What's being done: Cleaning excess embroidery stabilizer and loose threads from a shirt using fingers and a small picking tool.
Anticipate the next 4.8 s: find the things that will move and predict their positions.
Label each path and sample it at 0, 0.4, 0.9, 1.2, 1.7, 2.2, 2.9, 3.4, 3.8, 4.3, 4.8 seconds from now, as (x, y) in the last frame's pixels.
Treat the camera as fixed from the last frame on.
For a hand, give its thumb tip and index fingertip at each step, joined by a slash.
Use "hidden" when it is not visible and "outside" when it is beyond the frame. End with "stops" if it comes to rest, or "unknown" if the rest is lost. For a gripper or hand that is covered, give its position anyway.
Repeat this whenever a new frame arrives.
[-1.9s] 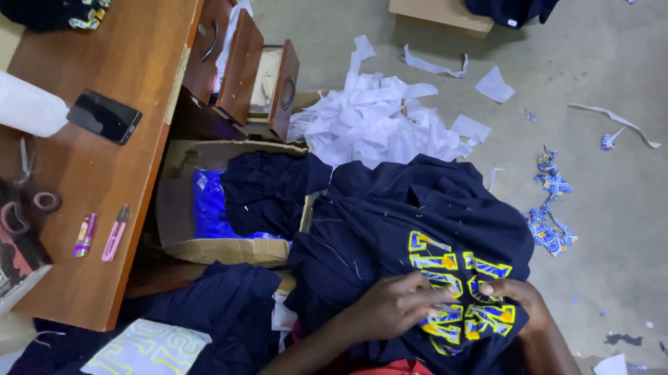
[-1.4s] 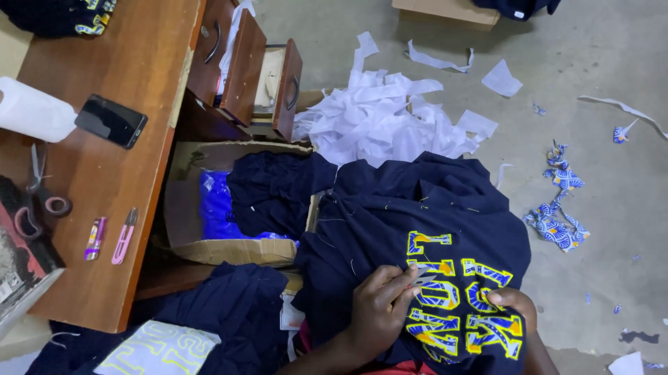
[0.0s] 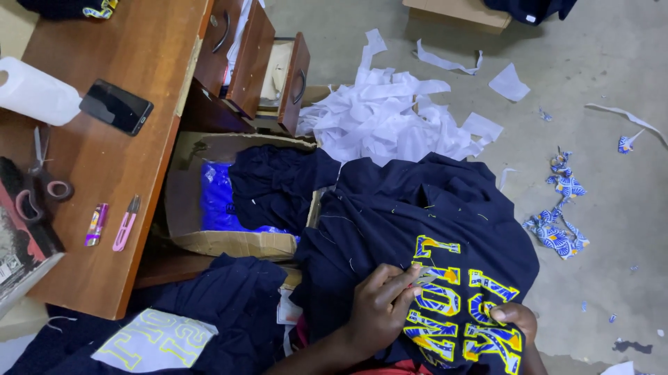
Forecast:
red-handled thread snips: (415, 281) (413, 268) (411, 267) (414, 277) (416, 281) (420, 282) (418, 297) (414, 285) (386, 257) (390, 262) (413, 284)
left hand: (416, 286)/(417, 266) (411, 277)/(415, 254) (408, 271)/(419, 257) (414, 285)/(414, 266) (415, 291)/(412, 271) (417, 291)/(416, 271) (419, 289)/(434, 279) (425, 286)/(426, 278) (409, 257)/(406, 255) (394, 266)/(389, 226) (410, 291)/(413, 265)
right hand: (493, 309)/(448, 297) (475, 303)/(452, 289) (475, 300)/(465, 302) (468, 281)/(451, 271) (456, 283)/(448, 283) (458, 287)/(449, 278) (450, 293)/(448, 266) (453, 287)/(451, 261) (463, 296)/(442, 295) (469, 294)/(444, 290) (469, 287)/(457, 286)

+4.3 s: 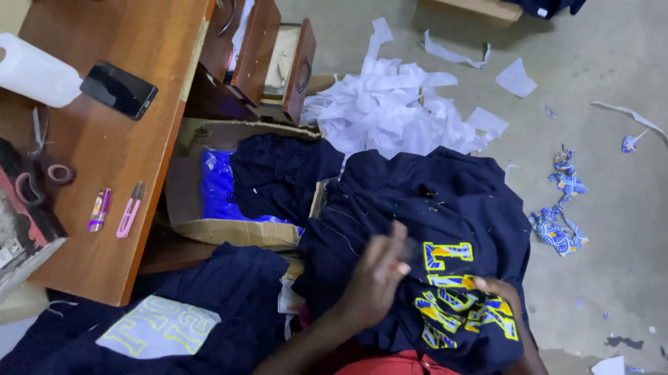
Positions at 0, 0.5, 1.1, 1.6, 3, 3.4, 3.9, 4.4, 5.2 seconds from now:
red-handled thread snips: (399, 260) (421, 284) (421, 287) (424, 287) (418, 277) (422, 285) (420, 280) (396, 262) (424, 272)
left hand: (403, 265)/(400, 225) (417, 291)/(423, 266) (421, 293)/(423, 266) (421, 295)/(426, 272) (417, 288)/(418, 263) (420, 291)/(423, 270) (421, 290)/(420, 265) (400, 269)/(405, 249) (421, 279)/(427, 261)
right hand: (471, 298)/(446, 292) (471, 292)/(458, 290) (470, 290)/(453, 289) (473, 305)/(468, 288) (473, 299)/(458, 298) (466, 307)/(452, 305) (478, 311)/(439, 303) (478, 314)/(433, 311) (482, 308)/(449, 307)

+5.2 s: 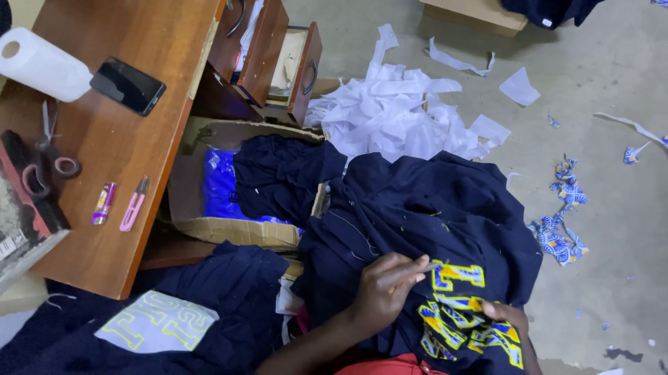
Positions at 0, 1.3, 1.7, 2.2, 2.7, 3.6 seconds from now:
red-handled thread snips: (425, 268) (426, 282) (426, 284) (427, 279) (430, 279) (463, 299)
left hand: (422, 275)/(427, 256) (421, 290)/(429, 268) (421, 292)/(428, 267) (420, 286)/(427, 267) (419, 285)/(428, 267) (459, 318)/(485, 300)
right hand: (482, 304)/(450, 303) (489, 302)/(465, 297) (487, 284)/(471, 282) (484, 285)/(464, 280) (481, 292)/(469, 293) (594, 300)/(511, 281)

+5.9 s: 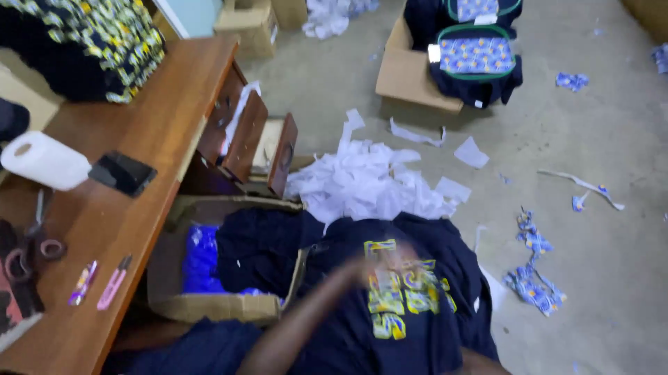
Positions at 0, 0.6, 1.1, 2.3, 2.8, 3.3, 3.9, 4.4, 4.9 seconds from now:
red-handled thread snips: hidden (398, 239) outside (408, 354) (402, 366) (397, 361) (388, 337) (368, 296) (365, 298)
left hand: (378, 288)/(396, 283) (407, 256)/(413, 248) outside (413, 353)/(428, 364) (412, 369)/outside (410, 363)/outside (389, 339)/(400, 336) (370, 305)/(370, 280) (370, 305)/(373, 292)
right hand: (451, 372)/(436, 352) outside/(443, 370) (428, 277)/(422, 277) (402, 196)/(407, 184) (376, 321)/(366, 289) (391, 252)/(402, 226) (414, 310)/(407, 302) (399, 299)/(398, 297) (391, 302)/(392, 300)

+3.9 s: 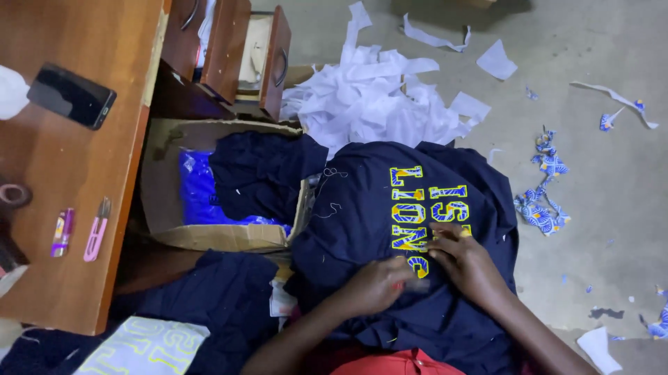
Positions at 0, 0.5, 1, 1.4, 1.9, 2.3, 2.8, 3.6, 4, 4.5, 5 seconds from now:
red-handled thread snips: (401, 282) (380, 242) (377, 244) (374, 242) (372, 241) (376, 241) (383, 246) (389, 246) (389, 244) (387, 245) (395, 246)
left hand: (401, 284)/(413, 282) (382, 251)/(382, 224) (382, 251)/(385, 237) (381, 247)/(383, 234) (380, 247)/(382, 233) (382, 247)/(384, 234) (387, 253)/(391, 241) (391, 252)/(396, 241) (394, 249)/(398, 242) (390, 250)/(395, 241) (397, 252)/(403, 243)
right hand: (430, 256)/(423, 248) (412, 241)/(411, 238) (403, 244)/(403, 241) (402, 250)/(401, 243) (411, 235)/(408, 231) (413, 237)/(413, 238) (415, 244)/(413, 240) (411, 240)/(410, 239) (412, 237)/(413, 237) (416, 235)/(415, 236) (416, 242)/(417, 243)

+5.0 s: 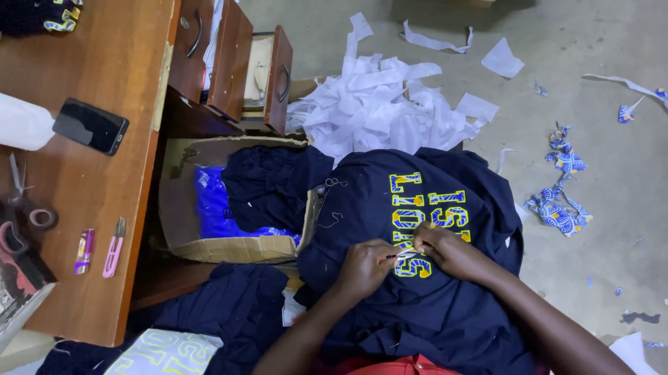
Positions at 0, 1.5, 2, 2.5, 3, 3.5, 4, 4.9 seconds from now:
red-handled thread snips: (395, 254) (365, 248) (368, 245) (366, 248) (362, 244) (369, 247) stops
left hand: (397, 260)/(402, 251) (370, 253)/(374, 242) (372, 252)/(377, 241) (370, 253)/(373, 243) (366, 249)/(369, 237) (372, 253)/(375, 243) stops
right hand: (416, 249)/(418, 250) (403, 256)/(406, 251) (401, 249)/(397, 243) (396, 259)/(396, 251) (399, 261)/(397, 243) (391, 249)/(394, 247) (398, 255)/(397, 248) (403, 251)/(402, 246)

